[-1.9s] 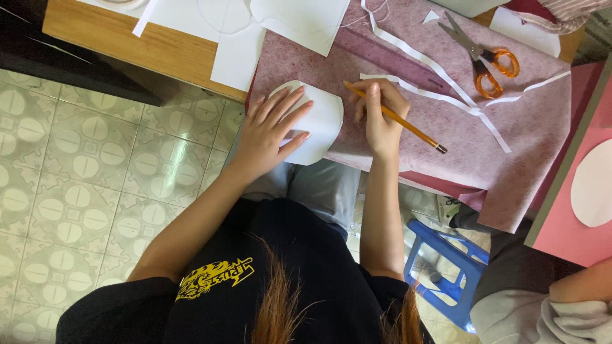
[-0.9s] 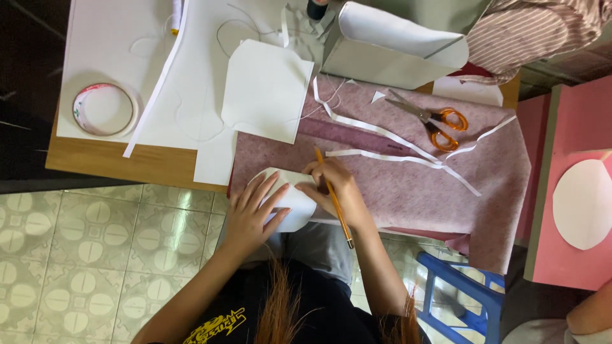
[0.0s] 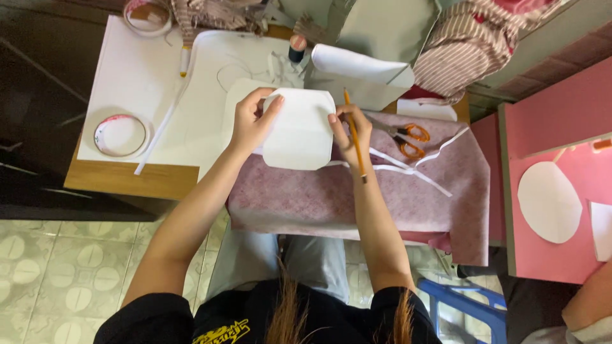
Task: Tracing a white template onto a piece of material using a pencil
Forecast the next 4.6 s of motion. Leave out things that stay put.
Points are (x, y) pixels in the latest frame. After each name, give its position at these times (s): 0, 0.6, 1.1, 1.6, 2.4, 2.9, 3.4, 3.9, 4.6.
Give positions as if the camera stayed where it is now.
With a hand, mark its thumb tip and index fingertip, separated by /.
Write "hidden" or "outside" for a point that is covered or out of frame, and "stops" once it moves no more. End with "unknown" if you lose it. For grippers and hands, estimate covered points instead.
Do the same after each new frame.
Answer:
white rounded paper template: (299, 129) (300, 138) (310, 144) (313, 135) (306, 129) (303, 124) (307, 120) stops
orange pencil: (355, 135) (360, 132) (362, 132) (367, 133) (364, 136) stops
left hand: (281, 101)/(281, 96) (285, 103)/(285, 111) (278, 101)/(282, 106) (282, 108)/(284, 111) (278, 103)/(278, 106) (274, 98)/(274, 99) (273, 97)/(273, 91) (277, 100)/(274, 92) (277, 101)/(277, 100)
right hand: (331, 114)/(335, 116) (331, 113)/(331, 117) (333, 112)/(332, 115) (342, 107)/(342, 106) (343, 110)/(343, 106) (337, 112)/(338, 110) (342, 110)/(342, 110) (341, 110)/(342, 110) (346, 109)/(347, 107)

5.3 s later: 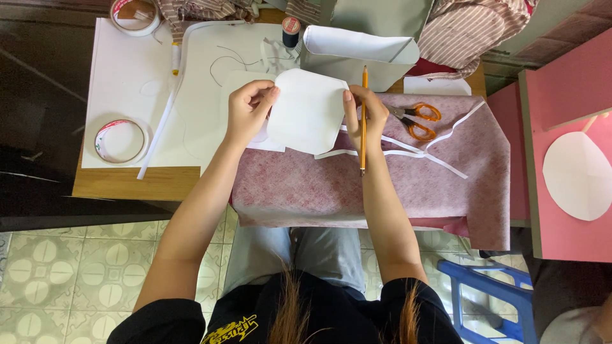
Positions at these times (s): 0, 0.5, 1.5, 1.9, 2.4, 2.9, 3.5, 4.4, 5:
white rounded paper template: (308, 111) (309, 110) (310, 110) (308, 154) (290, 213) (289, 214) (288, 206) (283, 207) (286, 203)
orange pencil: (363, 119) (362, 120) (358, 119) (359, 164) (332, 215) (330, 214) (323, 206) (317, 225) (303, 248)
mottled pink fabric sheet: (375, 173) (375, 173) (375, 173) (375, 173) (375, 173) (366, 164) (364, 162) (353, 167) (361, 166)
left hand: (274, 89)/(275, 89) (277, 90)/(278, 90) (236, 202)/(239, 199) (264, 228)/(254, 219) (263, 224)/(246, 213) (255, 228)/(238, 216) (253, 243)/(266, 226) (272, 272)/(249, 225) (275, 248)/(258, 224)
right hand: (348, 92)/(345, 90) (350, 91)/(346, 91) (350, 88)/(347, 89) (346, 128)/(348, 133) (317, 187)/(318, 188) (316, 188)/(317, 187) (314, 183)/(317, 171) (299, 209)/(305, 207) (283, 244)/(291, 240)

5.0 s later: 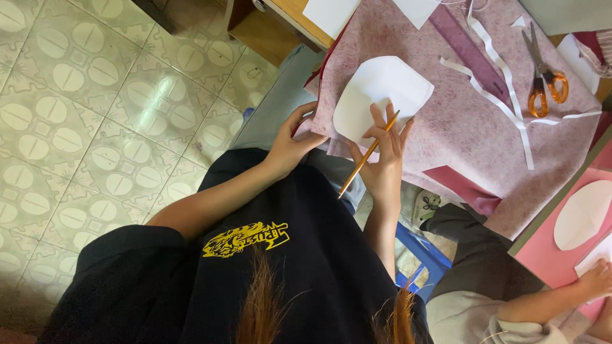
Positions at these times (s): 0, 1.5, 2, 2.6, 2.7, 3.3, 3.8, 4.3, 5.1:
white rounded paper template: (382, 98) (375, 91) (382, 89) (377, 90) (376, 90) (370, 97) (369, 95) (359, 96) (360, 95)
orange pencil: (368, 154) (356, 145) (370, 151) (367, 154) (366, 155) (361, 159) (366, 152) (404, 93) (405, 91)
mottled pink fabric sheet: (457, 107) (452, 118) (449, 126) (447, 126) (448, 124) (451, 111) (456, 105) stops
left hand: (327, 137)/(320, 102) (325, 128)/(321, 106) (313, 126)/(296, 99) (313, 117)/(316, 104) (316, 114)/(326, 100) (311, 105)/(352, 113) (352, 109)/(350, 114) (340, 115)/(334, 105) (347, 130)/(345, 120)
right hand: (347, 138)/(363, 139) (357, 133)/(353, 137) (371, 131)/(369, 143) (364, 132)/(364, 147) (363, 132)/(361, 147) (332, 150)/(360, 150) (339, 139)/(363, 140) (373, 82)/(403, 83) (378, 78)/(402, 57)

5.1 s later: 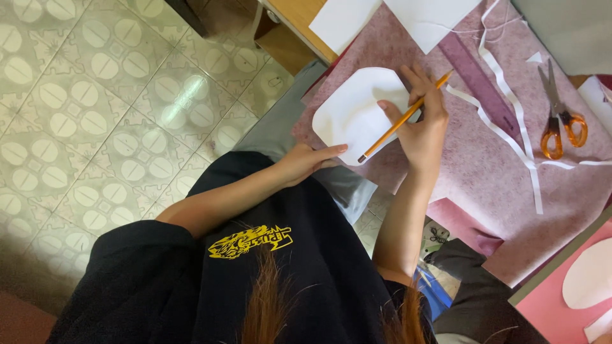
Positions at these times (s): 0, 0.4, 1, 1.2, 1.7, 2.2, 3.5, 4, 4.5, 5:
orange pencil: (405, 116) (403, 118) (408, 121) (410, 121) (407, 118) (407, 117) (405, 118) (436, 122) (463, 51) (478, 48)
mottled pink fabric sheet: (464, 136) (468, 136) (463, 137) (462, 137) (460, 139) (457, 140) (473, 143) stops
left hand: (345, 148)/(347, 138) (347, 139)/(342, 127) (340, 139)/(334, 128) (343, 134)/(339, 134) (341, 145)/(337, 142) (338, 146)/(335, 134) (313, 101)/(307, 71) (361, 116)/(380, 89) stops
right hand: (380, 99)/(405, 82) (373, 104)/(404, 104) (375, 103)/(408, 109) (378, 104)/(413, 108) (376, 104)/(409, 105) (378, 101)/(401, 96) (384, 101)/(396, 101) (413, 102)/(431, 108) (430, 16)/(402, 40) (429, 33)/(402, 63)

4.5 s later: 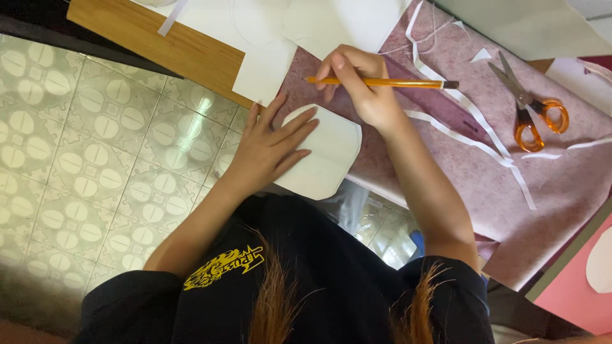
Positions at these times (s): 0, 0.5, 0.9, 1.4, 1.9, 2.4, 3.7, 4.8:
orange pencil: (382, 82) (400, 72) (403, 77) (403, 78) (401, 84) (432, 64) (397, 99) (350, 97)
left hand: (310, 150)/(316, 123) (313, 151)/(320, 125) (311, 145)/(320, 125) (311, 144)/(324, 130) (314, 143)/(323, 127) (314, 144)/(324, 128) (316, 142)/(327, 129) (340, 168)/(343, 134)
right hand: (335, 59)/(321, 82) (341, 73)/(333, 98) (367, 65)/(332, 90) (367, 63)/(333, 87) (324, 77)/(342, 101) (371, 63)/(361, 87) (342, 74)/(334, 84) (312, 99)/(307, 93)

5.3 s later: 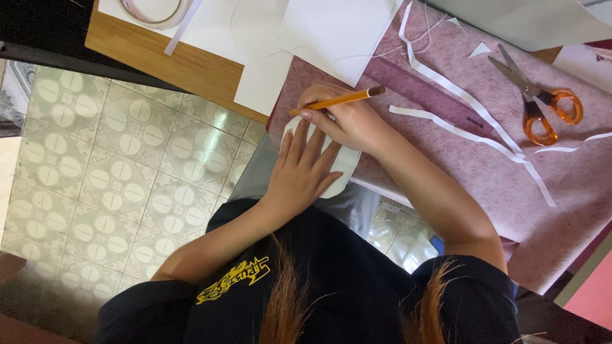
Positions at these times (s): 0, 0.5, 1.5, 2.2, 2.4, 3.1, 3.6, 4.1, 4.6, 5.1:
orange pencil: (338, 100) (330, 110) (342, 99) (376, 62) (376, 72) (338, 113) (336, 113) (344, 102) (381, 94) (395, 81)
right hand: (303, 109)/(301, 109) (301, 117)/(302, 115) (309, 110)/(307, 108) (323, 82)/(322, 71) (313, 92)/(324, 90) (289, 113)/(309, 121) (291, 115)/(309, 122) (295, 104)/(301, 115) (301, 103)/(313, 101) (315, 83)/(333, 101)

